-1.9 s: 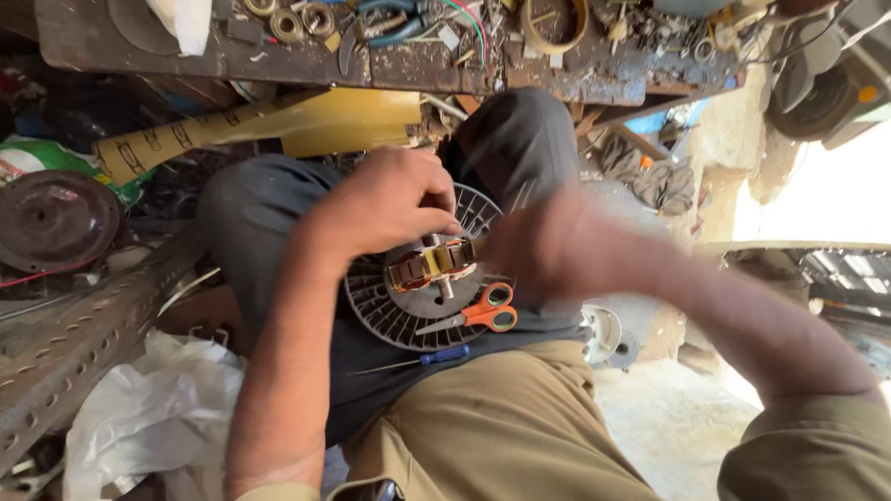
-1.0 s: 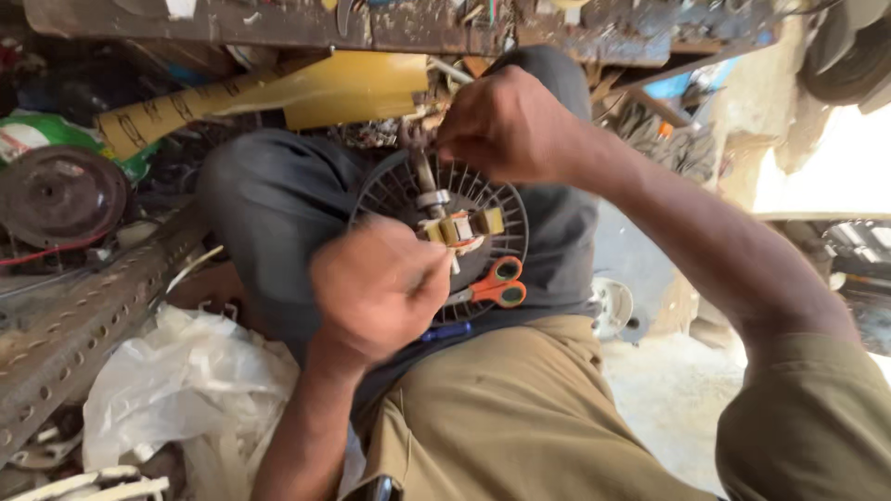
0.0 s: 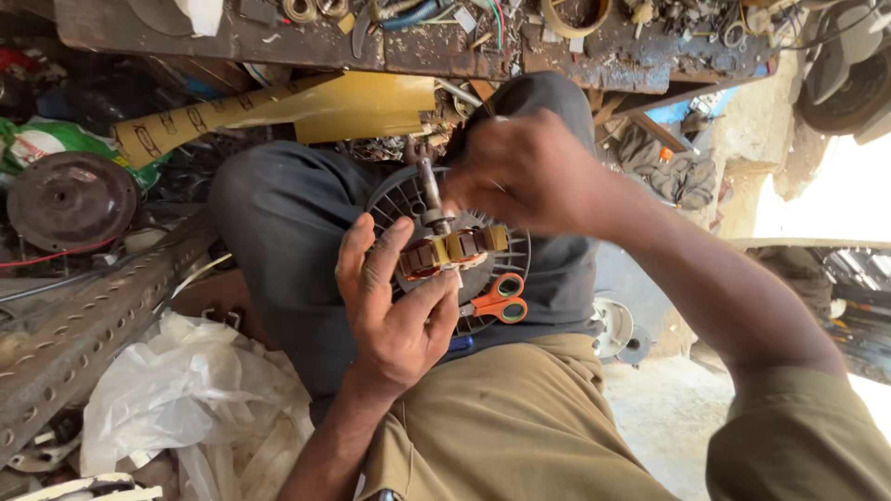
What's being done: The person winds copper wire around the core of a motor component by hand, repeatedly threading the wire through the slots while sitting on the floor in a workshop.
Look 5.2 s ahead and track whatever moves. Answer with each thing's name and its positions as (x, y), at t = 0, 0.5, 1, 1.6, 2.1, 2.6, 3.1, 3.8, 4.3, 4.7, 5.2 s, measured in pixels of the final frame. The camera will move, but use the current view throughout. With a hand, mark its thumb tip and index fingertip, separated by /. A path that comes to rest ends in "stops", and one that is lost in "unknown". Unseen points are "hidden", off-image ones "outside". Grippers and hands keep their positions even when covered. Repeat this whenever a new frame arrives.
motor stator with shaft: (448, 249) (447, 253) (445, 249) (429, 252) (431, 265) (449, 260) (454, 247) (439, 259) (449, 248) (441, 259) (444, 258)
thin copper wire: (471, 100) (467, 324) (492, 256) hidden hidden hidden (437, 176) (458, 149) (478, 125) (512, 151) (541, 156)
left hand: (456, 278)/(456, 268) (440, 217)/(429, 210) (471, 211)/(460, 194) (454, 215)/(438, 196) (476, 218)/(456, 204) (450, 251)/(430, 244) (447, 276)/(441, 276) (429, 224)/(408, 227) (452, 269)/(457, 248) (461, 175)/(443, 172) (441, 143)/(430, 143)
right hand: (462, 204)/(454, 196) (517, 339)/(495, 324) (509, 231)/(539, 224) (501, 280)/(505, 281) (518, 192)/(498, 185) (478, 168)/(474, 168) (450, 191)/(440, 188) (467, 161)/(462, 163) (472, 239)/(462, 233) (535, 129)/(532, 131) (576, 130)/(573, 135)

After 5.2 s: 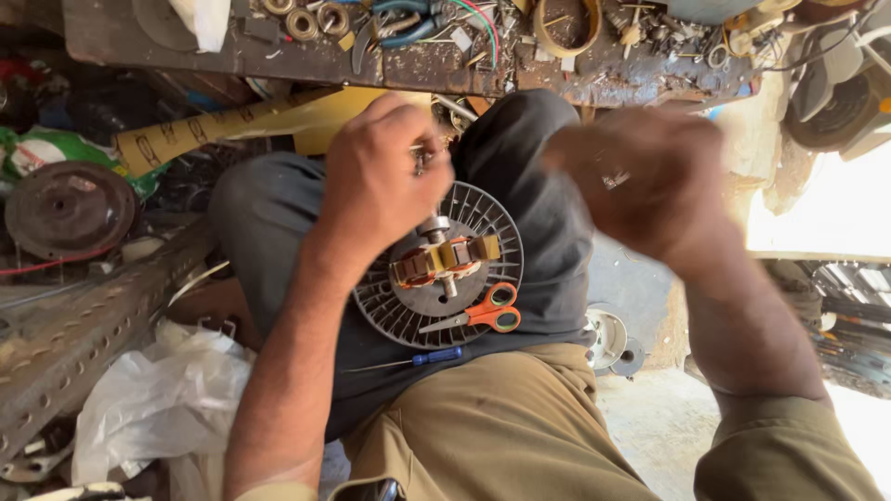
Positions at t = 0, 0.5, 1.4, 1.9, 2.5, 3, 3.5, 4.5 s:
thin copper wire: (537, 161) (471, 319) (472, 332) (490, 244) (483, 244) hidden hidden hidden
left hand: (442, 148)/(432, 148) (440, 202)/(446, 195) (452, 222)/(446, 220) (467, 227)/(450, 217) (466, 227)/(448, 211) (468, 223)/(450, 211) (441, 223)/(428, 225) (480, 232)/(468, 217)
right hand: (571, 138)/(568, 142) (513, 335)/(497, 329) (511, 362)/(517, 355) (508, 249)/(518, 248) (514, 247)/(539, 253) (505, 176)/(518, 183) (474, 157)/(470, 153) (515, 237)/(498, 220)

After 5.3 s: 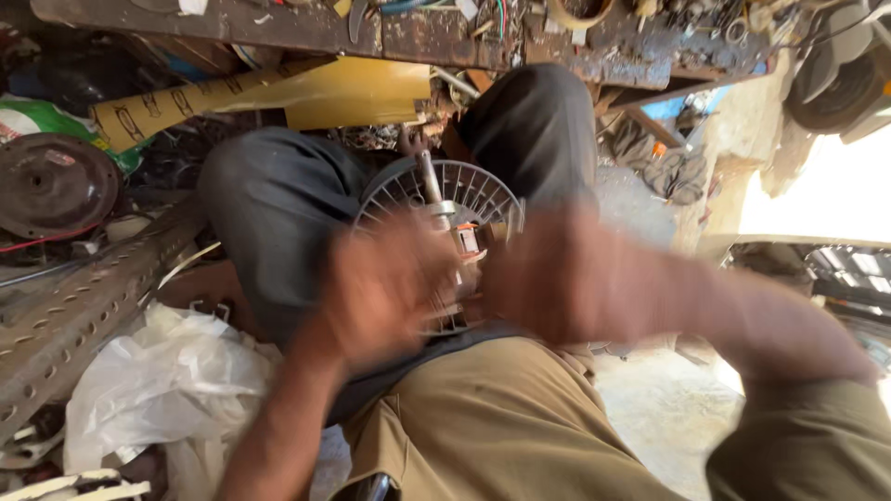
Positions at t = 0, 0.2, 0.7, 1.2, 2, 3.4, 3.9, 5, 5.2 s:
motor stator with shaft: (459, 245) (458, 250) (447, 249) (448, 252) (485, 256) (503, 250) (493, 253) (470, 261) (467, 267)
thin copper wire: hidden hidden (500, 113) (493, 208) (508, 150) (429, 141) (429, 141) (429, 141) (425, 237)
left hand: (464, 279)/(460, 267) (432, 238)/(416, 239) (464, 320)/(464, 300) (463, 190)/(448, 185) (493, 245)/(473, 181) (525, 235)/(514, 234) (492, 223)/(474, 225) (464, 284)/(422, 251) (477, 305)/(427, 249)
right hand: (513, 322)/(516, 311) (452, 140)/(455, 148) (531, 239)/(524, 249) (513, 213)/(513, 213) (548, 147)/(556, 139) (517, 280)/(520, 215) (502, 281)/(505, 213) (482, 226)/(440, 230) (472, 241)/(442, 243)

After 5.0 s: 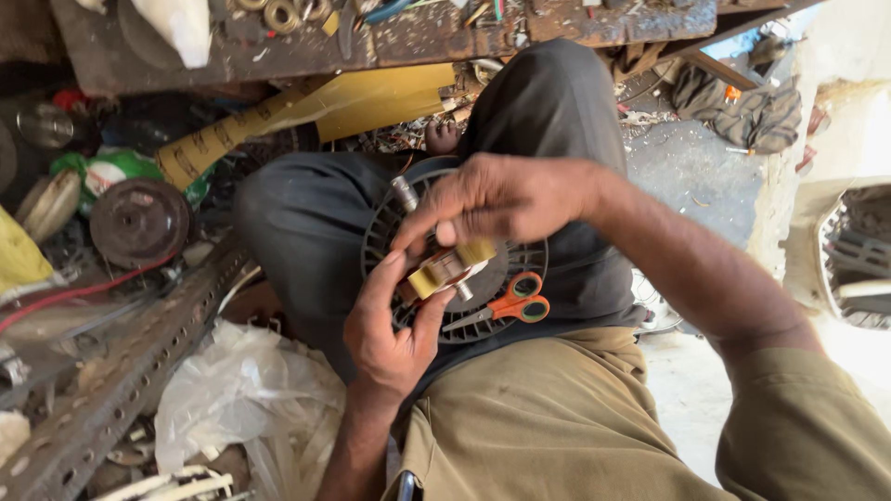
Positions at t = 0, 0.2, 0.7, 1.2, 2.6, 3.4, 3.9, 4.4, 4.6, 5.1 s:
motor stator with shaft: (445, 267) (442, 274) (443, 271) (418, 267) (416, 266) (403, 276) (403, 277) (409, 287) (404, 277) (414, 286)
thin copper wire: (408, 161) (420, 244) hidden hidden (418, 189) hidden hidden hidden hidden hidden
left hand: (447, 290)/(394, 261) (451, 311)/(394, 260) (368, 273)/(349, 246) (450, 289)/(442, 276) (376, 89)/(399, 76) (424, 241)/(419, 235) (438, 313)/(441, 303) (443, 228)/(424, 221) (417, 317)/(418, 296) (440, 235)/(431, 225)
right hand: (442, 234)/(405, 240) (440, 248)/(413, 252) (443, 251)/(410, 266) (488, 275)/(496, 255) (436, 235)/(407, 228) (470, 240)/(463, 234) (517, 350)/(477, 330) (485, 238)/(477, 233) (493, 357)/(502, 351) (507, 319)/(513, 311)

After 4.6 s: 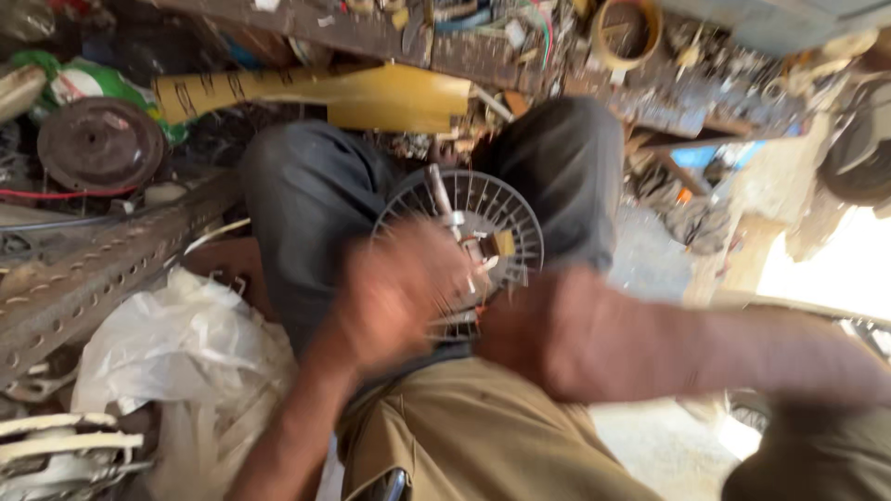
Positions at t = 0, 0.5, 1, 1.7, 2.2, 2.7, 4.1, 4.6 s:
motor stator with shaft: (473, 252) (460, 265) (445, 282) (460, 256) (452, 280) (470, 271) (465, 254) (456, 269)
thin copper wire: hidden hidden hidden hidden hidden hidden (500, 143) (482, 161)
left hand: (457, 300)/(462, 277) (481, 221)/(474, 209) (481, 227)/(459, 218) (481, 214)/(469, 205) (479, 232)/(462, 218) (464, 217)/(448, 215) (466, 217)/(458, 210) (487, 229)/(473, 215)
right hand: (518, 356)/(531, 350) (527, 320)/(536, 313) (515, 223)/(505, 205) (536, 280)/(536, 280) (519, 236)/(505, 221) (500, 165)/(495, 156) (520, 305)/(519, 300) (534, 271)/(506, 260)

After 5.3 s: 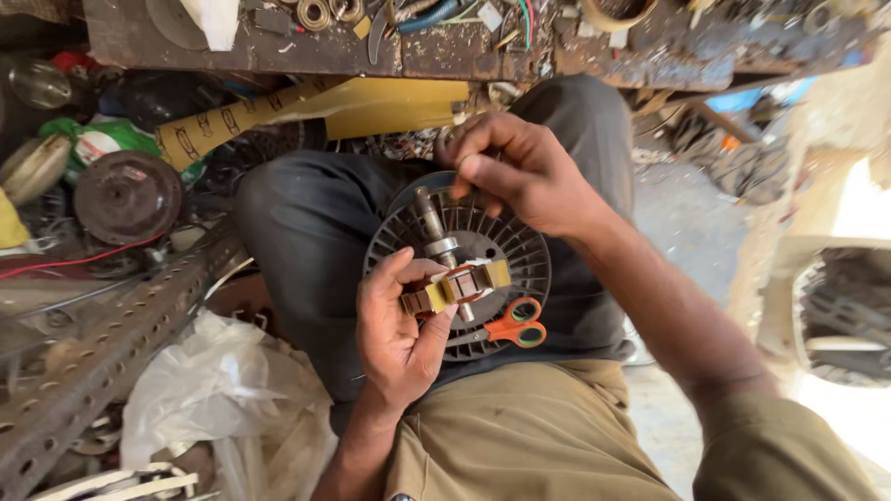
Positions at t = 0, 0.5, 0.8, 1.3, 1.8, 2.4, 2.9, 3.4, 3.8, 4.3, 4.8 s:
motor stator with shaft: (454, 287) (473, 270) (479, 271) (496, 283) (494, 279) (474, 289) (465, 283) (452, 298) (472, 285) (457, 297) (481, 289)
thin copper wire: (448, 191) (432, 134) (432, 134) (432, 134) (506, 155) hidden hidden hidden (460, 200) (495, 182) hidden
left hand: (453, 306)/(412, 251) (483, 298)/(461, 234) (494, 290)/(485, 216) (497, 305)/(509, 275) (483, 305)/(476, 285) (491, 365)/(500, 341) (473, 239)/(466, 231) (481, 256)/(463, 244) (475, 343)/(467, 334) (491, 363)/(494, 345) (469, 287)/(465, 284)
right hand: (466, 165)/(465, 166) (506, 304)/(484, 220) (499, 305)/(486, 239) (513, 278)/(493, 255) (511, 257)/(502, 249) (547, 392)/(532, 372) (543, 320)/(535, 321) (523, 210)/(549, 205) (466, 224)/(460, 218) (511, 288)/(487, 275) (539, 395)/(534, 382)

